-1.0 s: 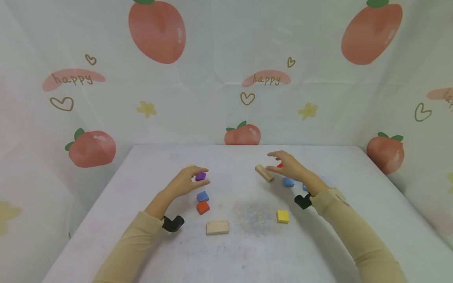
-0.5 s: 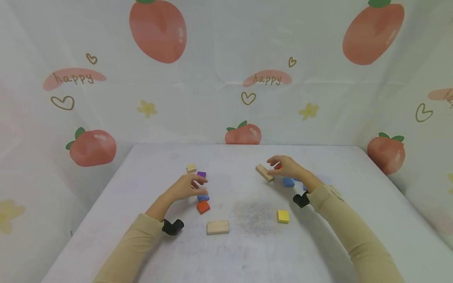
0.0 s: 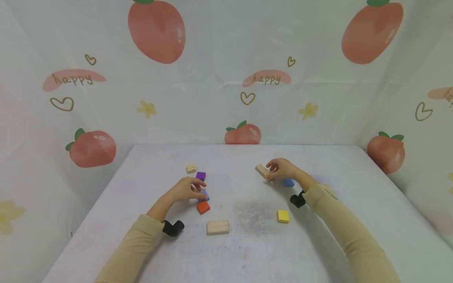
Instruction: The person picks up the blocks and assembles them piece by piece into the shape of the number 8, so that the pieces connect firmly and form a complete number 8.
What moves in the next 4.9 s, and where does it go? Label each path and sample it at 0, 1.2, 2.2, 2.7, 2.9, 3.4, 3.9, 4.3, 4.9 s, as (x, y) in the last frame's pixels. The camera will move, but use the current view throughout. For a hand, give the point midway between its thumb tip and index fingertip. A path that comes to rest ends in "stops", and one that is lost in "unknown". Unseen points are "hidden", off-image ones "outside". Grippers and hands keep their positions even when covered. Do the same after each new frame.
long natural wooden block: (265, 173) (264, 173) (253, 179) (249, 185) (248, 185) (246, 187) stops
right hand: (265, 173) (264, 176) (256, 181) (250, 186) (250, 187) stops

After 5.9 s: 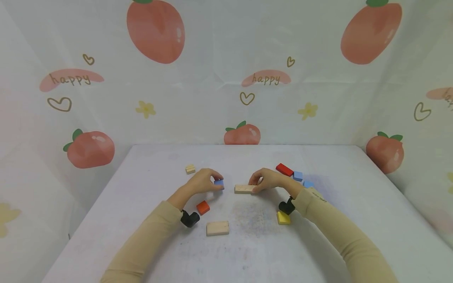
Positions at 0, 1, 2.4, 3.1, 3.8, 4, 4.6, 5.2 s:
blue square block: (219, 184) (230, 183) stops
left hand: (221, 185) (230, 180) (230, 184) (231, 184) (231, 184) (231, 183) (219, 182) (206, 200)

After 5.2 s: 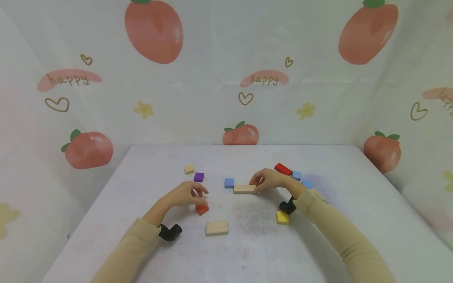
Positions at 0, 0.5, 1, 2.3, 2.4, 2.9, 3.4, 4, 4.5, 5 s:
orange square block: (202, 209) (203, 206) (207, 201) (229, 196) stops
left hand: (205, 200) (202, 208) (207, 202) (230, 198) stops

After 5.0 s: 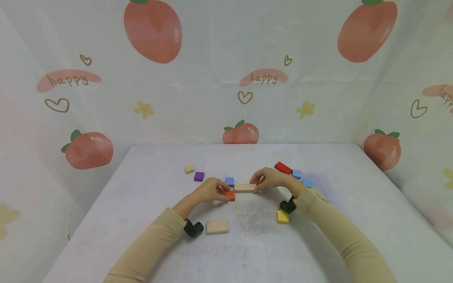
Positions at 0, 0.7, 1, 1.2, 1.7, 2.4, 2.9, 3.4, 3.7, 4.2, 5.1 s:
blue square block: hidden (286, 181) (286, 181) (286, 181) (286, 181) (287, 181) (286, 181) (286, 181) (282, 181) (275, 180) (264, 178)
right hand: (251, 189) (260, 181) (270, 182) (276, 182) (286, 179) (285, 180) (285, 181) (284, 182) (280, 182) (274, 180) (262, 178)

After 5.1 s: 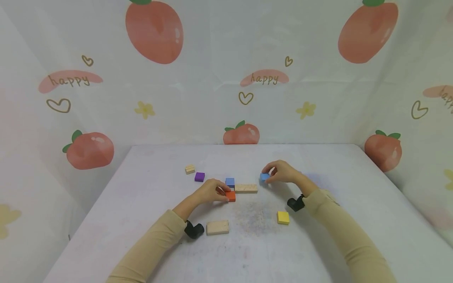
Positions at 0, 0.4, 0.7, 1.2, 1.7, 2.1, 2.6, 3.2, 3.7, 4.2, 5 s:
right hand: (262, 179) (260, 180) (259, 181) (257, 182) (258, 183) (257, 183) (257, 183) (260, 181) (267, 183) (273, 195) (279, 219)

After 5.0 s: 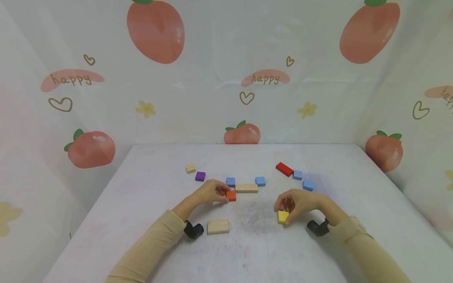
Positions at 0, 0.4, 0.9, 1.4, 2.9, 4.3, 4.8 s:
yellow square block: (283, 217) (284, 217) (279, 212) (276, 207) (265, 197) stops
right hand: (280, 218) (280, 221) (277, 216) (274, 210) (263, 200) stops

